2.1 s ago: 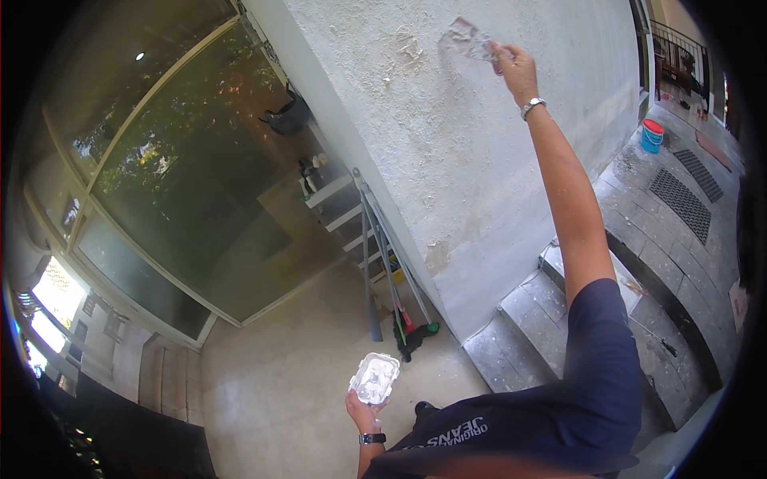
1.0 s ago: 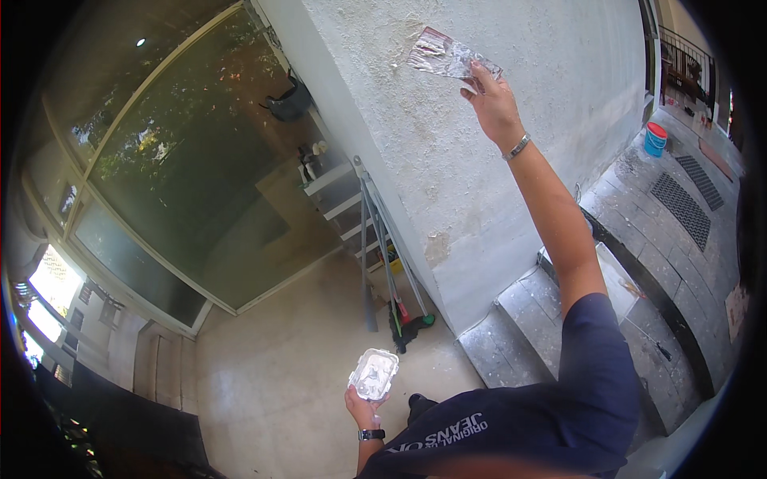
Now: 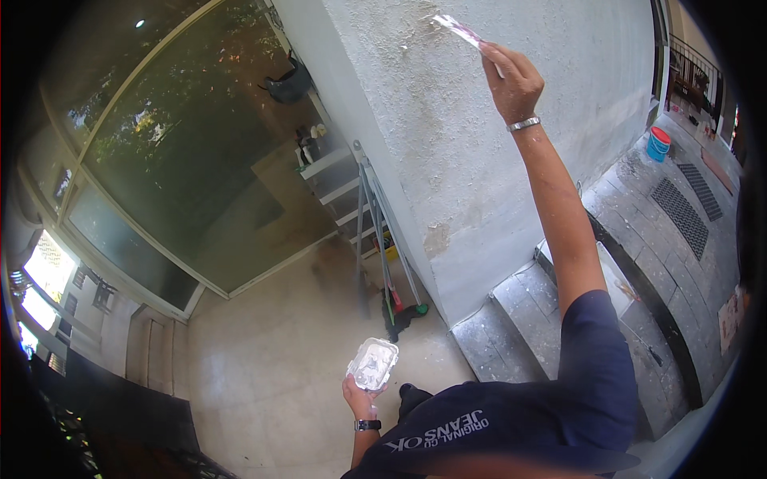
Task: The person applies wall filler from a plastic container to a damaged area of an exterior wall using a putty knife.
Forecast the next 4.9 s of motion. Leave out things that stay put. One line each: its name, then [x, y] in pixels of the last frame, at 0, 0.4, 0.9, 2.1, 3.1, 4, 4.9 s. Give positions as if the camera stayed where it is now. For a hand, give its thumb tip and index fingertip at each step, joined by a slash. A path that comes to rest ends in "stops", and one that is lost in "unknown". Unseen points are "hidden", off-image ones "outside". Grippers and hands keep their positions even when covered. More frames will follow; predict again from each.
plastic container of white filler: [374, 364] [372, 362] [376, 357] [377, 360] [376, 362] [378, 365] [376, 436]
filler-smeared red putty knife: [465, 35] [443, 47] [435, 47] [427, 13] [428, 33] [425, 30] [406, 21]
left hand: [349, 374]/[354, 368] [348, 372]/[355, 366] [352, 367]/[358, 361] [354, 369]/[360, 362] [353, 372]/[359, 363] [354, 375]/[359, 366] [358, 457]/[358, 446]
right hand: [481, 53]/[479, 47] [456, 70]/[445, 49] [449, 77]/[436, 54] [444, 38]/[426, 18] [434, 64]/[429, 37] [422, 48]/[415, 36] [401, 23]/[415, 31]

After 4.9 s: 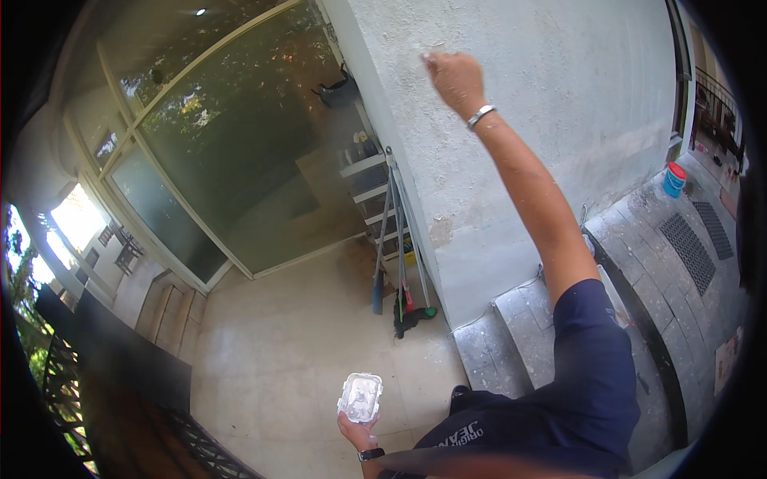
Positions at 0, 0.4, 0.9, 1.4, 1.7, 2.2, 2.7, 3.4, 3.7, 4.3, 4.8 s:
plastic container of white filler: [361, 398] [361, 412] [362, 408] [361, 414] [366, 409] [366, 413] [366, 414] [368, 413] [368, 413] [374, 407] [360, 381]
filler-smeared red putty knife: [427, 59] [451, 92] [421, 68] [448, 67] [468, 80] [421, 74] [472, 121] [437, 52] [460, 103] [409, 93] [458, 128]
left hand: [340, 412]/[342, 405] [342, 427]/[345, 422] [344, 424]/[347, 419] [343, 428]/[346, 424] [348, 424]/[350, 421] [348, 429]/[350, 425] [349, 431]/[351, 427] unknown
right hand: [423, 60]/[433, 66] [460, 103]/[455, 100] [414, 77]/[420, 80] [466, 82]/[455, 77] [476, 98]/[475, 94] [431, 85]/[430, 78] [484, 132]/[474, 126] [444, 70]/[443, 63] [472, 118]/[460, 112] [423, 95]/[424, 90] [471, 141]/[462, 134]

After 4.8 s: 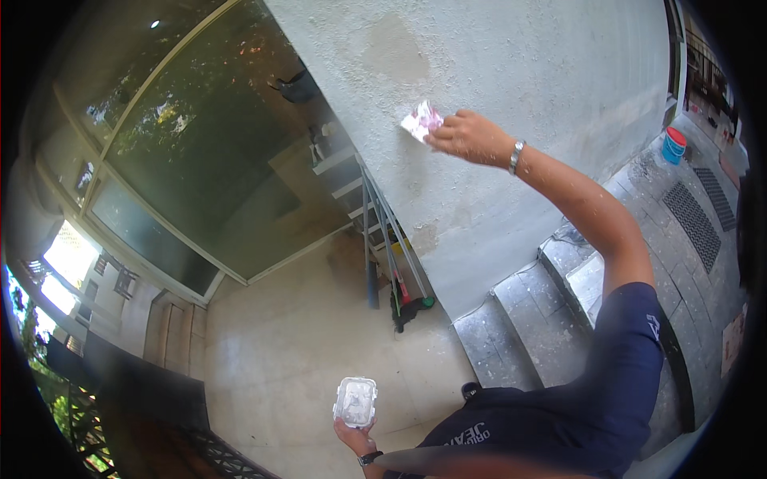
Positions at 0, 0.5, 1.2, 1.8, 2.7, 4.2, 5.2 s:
plastic container of white filler: [355, 402] [346, 369] [359, 364] [360, 374] [349, 396] [354, 391] [354, 386]
filler-smeared red putty knife: [423, 122] [371, 77] [426, 106] [374, 4] [466, 102] [417, 41] [415, 108]
left hand: [336, 417]/[338, 410] [324, 382]/[328, 372] [338, 374]/[343, 366] [339, 390]/[340, 382] [333, 412]/[330, 404] [341, 406]/[335, 401] [330, 397]/[334, 391]
right hand: [441, 136]/[429, 129] [360, 102]/[361, 94] [446, 122]/[441, 113] [393, 29]/[381, 17] [467, 119]/[463, 108] [410, 54]/[416, 55] [441, 125]/[428, 119]

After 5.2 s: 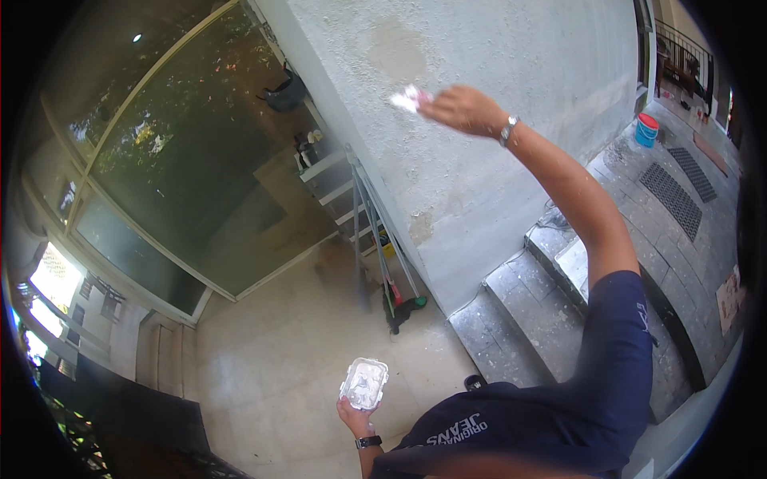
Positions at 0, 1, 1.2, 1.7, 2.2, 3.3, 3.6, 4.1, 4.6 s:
plastic container of white filler: [364, 383] [382, 411] [388, 402] [372, 396] [368, 349] [397, 320] [387, 353] [381, 397] [390, 384]
filler-smeared red putty knife: [413, 101] [518, 340] [524, 362] hidden hidden [420, 299] [400, 347] [389, 406] [402, 381]
left hand: [342, 396]/[344, 390] [358, 425]/[360, 416] [365, 414]/[367, 406] [350, 408]/[351, 401] [346, 356]/[350, 350] [370, 325]/[371, 319] [361, 358]/[361, 349] [360, 402]/[356, 393] [375, 397]/[366, 387]
right hand: [437, 115]/[425, 110] [525, 390]/[531, 388] [523, 360]/[525, 357] [433, 54]/[418, 36] [484, 197]/[481, 197] [433, 305]/[424, 297] [414, 347]/[408, 342] [397, 403]/[396, 398] [418, 376]/[416, 376]

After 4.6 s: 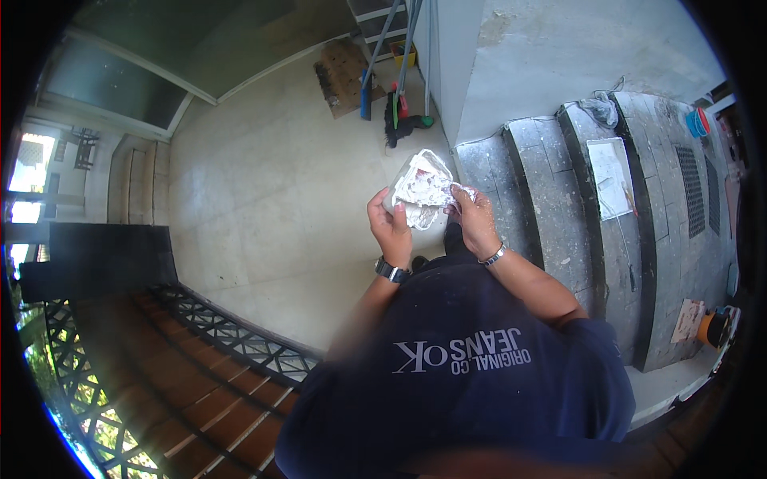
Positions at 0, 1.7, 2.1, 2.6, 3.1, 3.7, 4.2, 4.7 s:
plastic container of white filler: [421, 190] [358, 101] [368, 98] [362, 92] [363, 94] [370, 107] [370, 115] [392, 115]
filler-smeared red putty knife: [431, 190] [547, 66] [533, 116] [533, 8] outside [547, 37] [547, 16] [541, 33]
left hand: [399, 203]/[387, 189] [325, 89]/[341, 88] [335, 85]/[350, 83] [332, 76]/[348, 77] [333, 78]/[348, 79] [339, 101]/[350, 99] [350, 115]/[353, 111] [365, 105]/[374, 105]
right hand: [454, 189]/[449, 189] [555, 86]/[554, 76] [538, 134]/[538, 125] [520, 9]/[537, 11] [587, 0]/[580, 5] [546, 51]/[551, 46] [555, 43]/[553, 28] [541, 40]/[545, 39]

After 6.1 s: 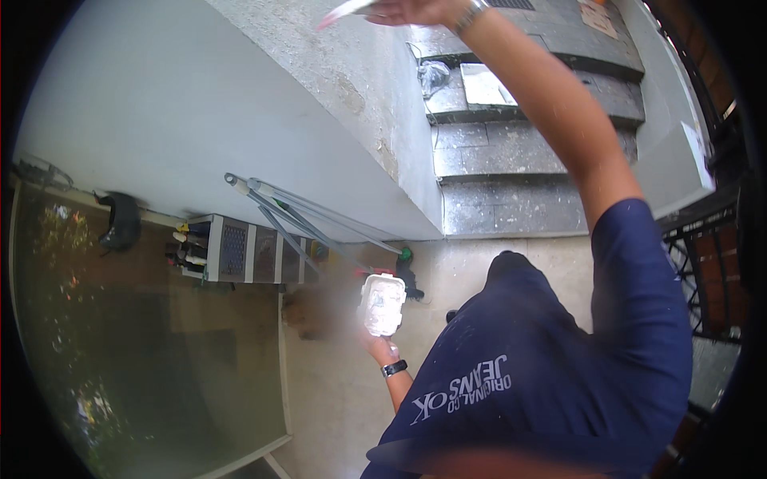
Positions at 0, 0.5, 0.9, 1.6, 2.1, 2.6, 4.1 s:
plastic container of white filler: [382, 305] [424, 320] [457, 324] [461, 318] [454, 323] [461, 313] [465, 311]
filler-smeared red putty knife: [350, 10] [318, 82] [382, 101] [392, 104] [357, 93] [347, 97] [355, 119]
left hand: [359, 322]/[361, 311] [416, 343]/[407, 337] [450, 350]/[440, 344] [458, 344]/[447, 340] [448, 350]/[439, 343] [452, 344]/[444, 336] [456, 341]/[449, 333]
right hand: outside [362, 106]/[341, 94] [412, 115]/[393, 104] [421, 114]/[407, 106] [362, 67]/[360, 82] [386, 122]/[366, 112] [387, 130]/[370, 126]

